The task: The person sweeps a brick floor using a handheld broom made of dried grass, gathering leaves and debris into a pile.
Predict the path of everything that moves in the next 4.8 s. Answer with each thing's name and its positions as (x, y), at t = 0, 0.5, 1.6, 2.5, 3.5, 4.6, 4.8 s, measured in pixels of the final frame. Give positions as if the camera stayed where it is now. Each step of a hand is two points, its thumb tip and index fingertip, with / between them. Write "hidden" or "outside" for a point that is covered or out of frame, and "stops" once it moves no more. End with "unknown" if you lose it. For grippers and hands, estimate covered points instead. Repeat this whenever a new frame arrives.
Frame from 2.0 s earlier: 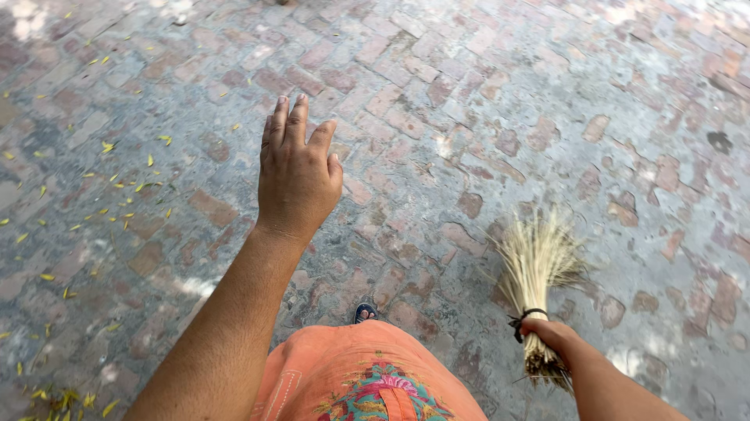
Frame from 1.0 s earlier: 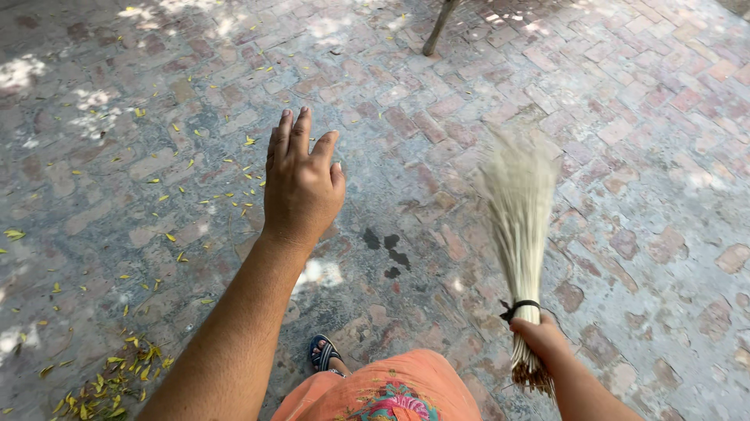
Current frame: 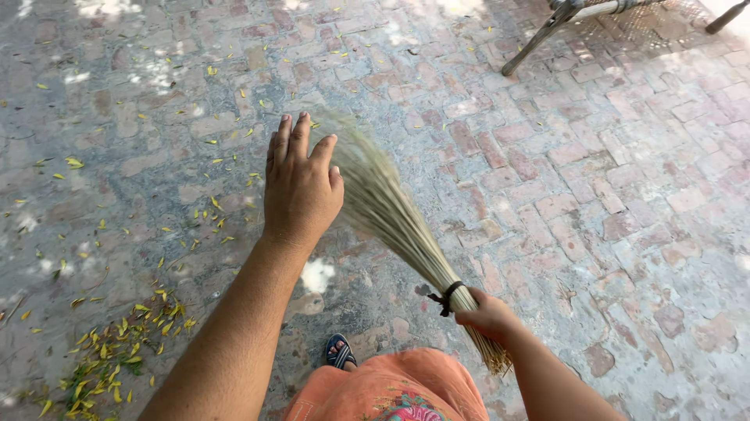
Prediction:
dried grass hand broom: (412, 243) (549, 213) (446, 137) (179, 210) (20, 187) outside outside
left hand: (334, 167)/(329, 137) (375, 91)/(371, 62) (234, 109)/(213, 80) outside outside outside outside
right hand: (460, 321)/(462, 294) (539, 241)/(538, 254) (447, 172)/(451, 181) (282, 226)/(266, 202) (141, 159)/(117, 144) (74, 274)/(59, 256) (91, 348)/(70, 339)

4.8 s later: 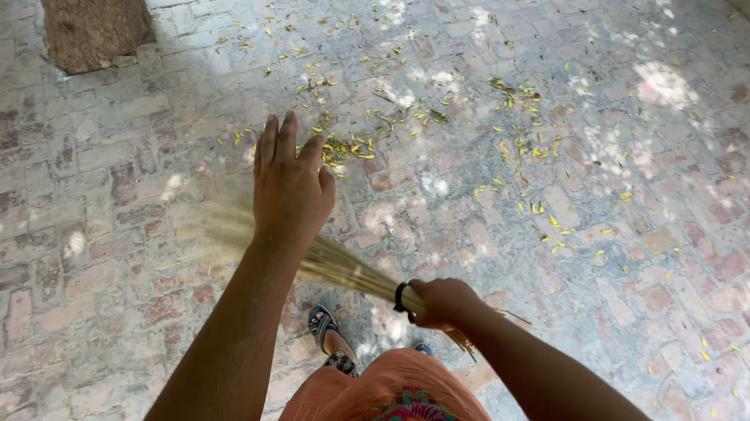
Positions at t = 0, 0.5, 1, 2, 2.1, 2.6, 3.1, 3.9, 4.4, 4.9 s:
dried grass hand broom: (342, 269) (431, 201) (351, 166) (384, 122) (340, 125) (296, 180) (369, 127) (344, 134) (286, 55) (295, 83)
left hand: (322, 170)/(319, 137) (231, 148)/(228, 118) (220, 120)/(213, 89) (199, 87)/(188, 56) (194, 87)/(183, 56) (182, 72)/(165, 23) (164, 54)/(149, 7) (130, 29)/outside outside outside
right hand: (420, 322)/(418, 291) (454, 273)/(470, 269) (390, 232)/(402, 208) (398, 172)/(410, 161) (372, 180)/(382, 164) (348, 221)/(361, 211) (369, 180)/(388, 174) (355, 187)/(373, 188) (314, 107)/(326, 101) (331, 125)/(344, 123)

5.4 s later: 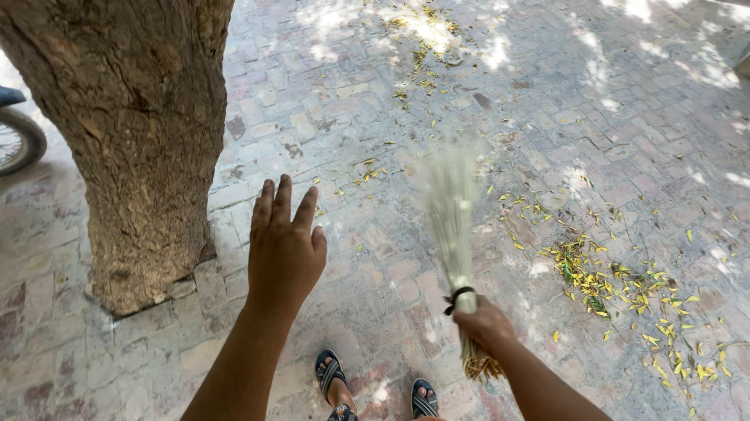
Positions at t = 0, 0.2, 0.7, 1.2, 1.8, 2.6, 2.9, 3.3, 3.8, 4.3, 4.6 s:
dried grass hand broom: (457, 255) (366, 259) (355, 236) (375, 161) (326, 168) (362, 71) (285, 81) (354, 89) (371, 70) (418, 130) (436, 130)
left hand: (317, 228)/(311, 188) (293, 199)/(288, 160) (235, 128)/(231, 93) (261, 100)/(261, 69) (272, 69)/(270, 43) (304, 0)/outside outside outside outside outside (360, 16)/outside
right hand: (459, 318)/(475, 307) (400, 328)/(411, 302) (376, 297)/(389, 292) (360, 210)/(378, 209) (349, 203)/(358, 206) (358, 110)/(366, 111) (300, 110)/(311, 110) (347, 122)/(359, 129) (358, 107)/(377, 110) (390, 164)/(410, 170) (414, 174)/(440, 172)

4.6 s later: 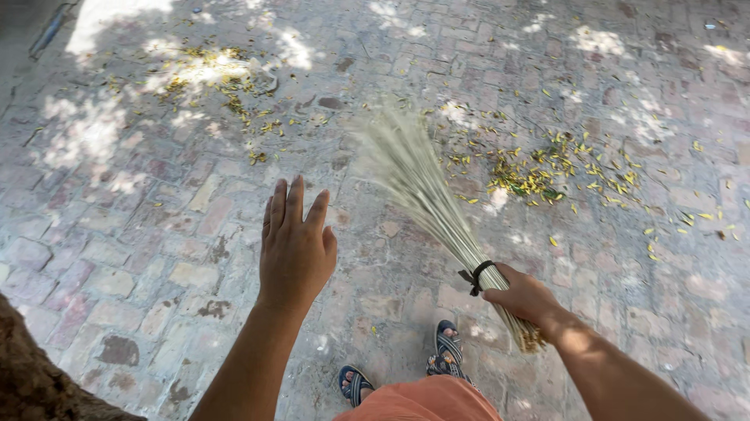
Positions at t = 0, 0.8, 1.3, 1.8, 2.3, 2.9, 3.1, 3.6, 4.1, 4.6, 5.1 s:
dried grass hand broom: (445, 225) (511, 204) (450, 240) (488, 249) (510, 177) (631, 169) (670, 170) outside (537, 221) (631, 211) (679, 286)
left hand: (329, 228)/(323, 190) (388, 233)/(379, 195) (377, 227)/(363, 189) (386, 189)/(374, 146) (440, 115)/(436, 68) (562, 95)/(570, 50) (617, 88)/(635, 44) (666, 88)/(690, 52) (596, 86)/(617, 50) (613, 90)/(633, 55) (621, 99)/(638, 65)
right hand: (488, 294)/(495, 262) (546, 256)/(551, 232) (531, 289)/(513, 253) (584, 287)/(568, 259) (599, 237)/(580, 204) (720, 238)/(707, 205) outside/(748, 219) (734, 331)/(732, 349) (551, 271)/(545, 270) (640, 277)/(652, 262) (663, 309)/(655, 325)

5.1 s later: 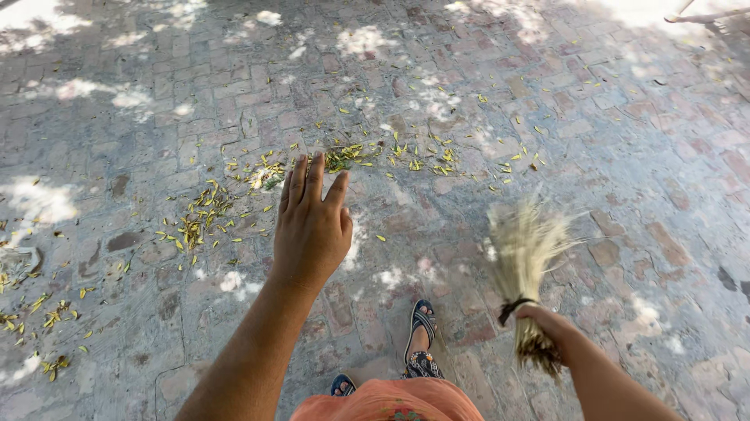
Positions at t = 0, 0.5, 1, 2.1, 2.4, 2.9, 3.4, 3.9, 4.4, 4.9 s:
dried grass hand broom: (521, 281) (370, 276) (521, 247) (489, 269) (478, 337) (316, 289) (498, 254) (610, 230) (501, 191) (560, 146)
left hand: (342, 207)/(341, 171) (338, 200)/(336, 165) (401, 185)/(403, 149) (340, 188)/(343, 151) (346, 216)/(352, 181) (281, 230)/(283, 194) (387, 176)/(391, 139) (468, 117)/(473, 80) (492, 82)/(494, 47) (553, 11)/outside
right hand: (516, 311)/(520, 324) (428, 323)/(420, 297) (535, 311)/(549, 294) (506, 347)/(515, 327) (474, 398)/(477, 392) (376, 358)/(370, 319) (508, 322)/(528, 298) (590, 270)/(594, 274) (541, 239)/(534, 226) (590, 213)/(599, 195)

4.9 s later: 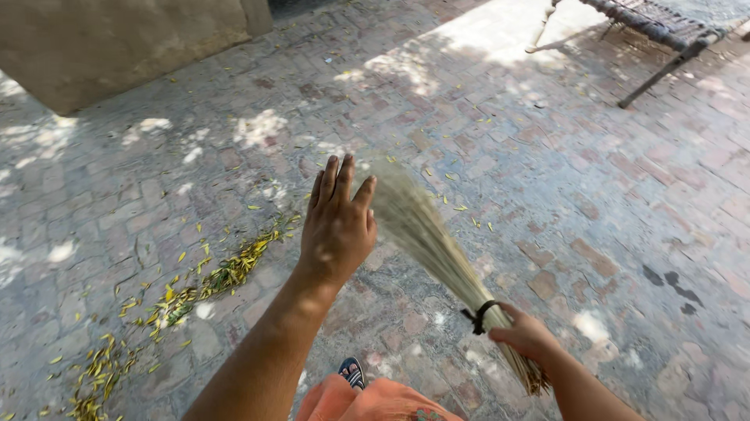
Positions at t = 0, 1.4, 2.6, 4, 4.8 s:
dried grass hand broom: (448, 264) (589, 197) (631, 106) outside (708, 28)
left hand: (367, 211)/(369, 177) (528, 117)/(529, 94) (609, 37)/(615, 20) outside outside
right hand: (494, 340)/(499, 306) (612, 249)/(615, 254) (662, 156)/(670, 150) outside outside

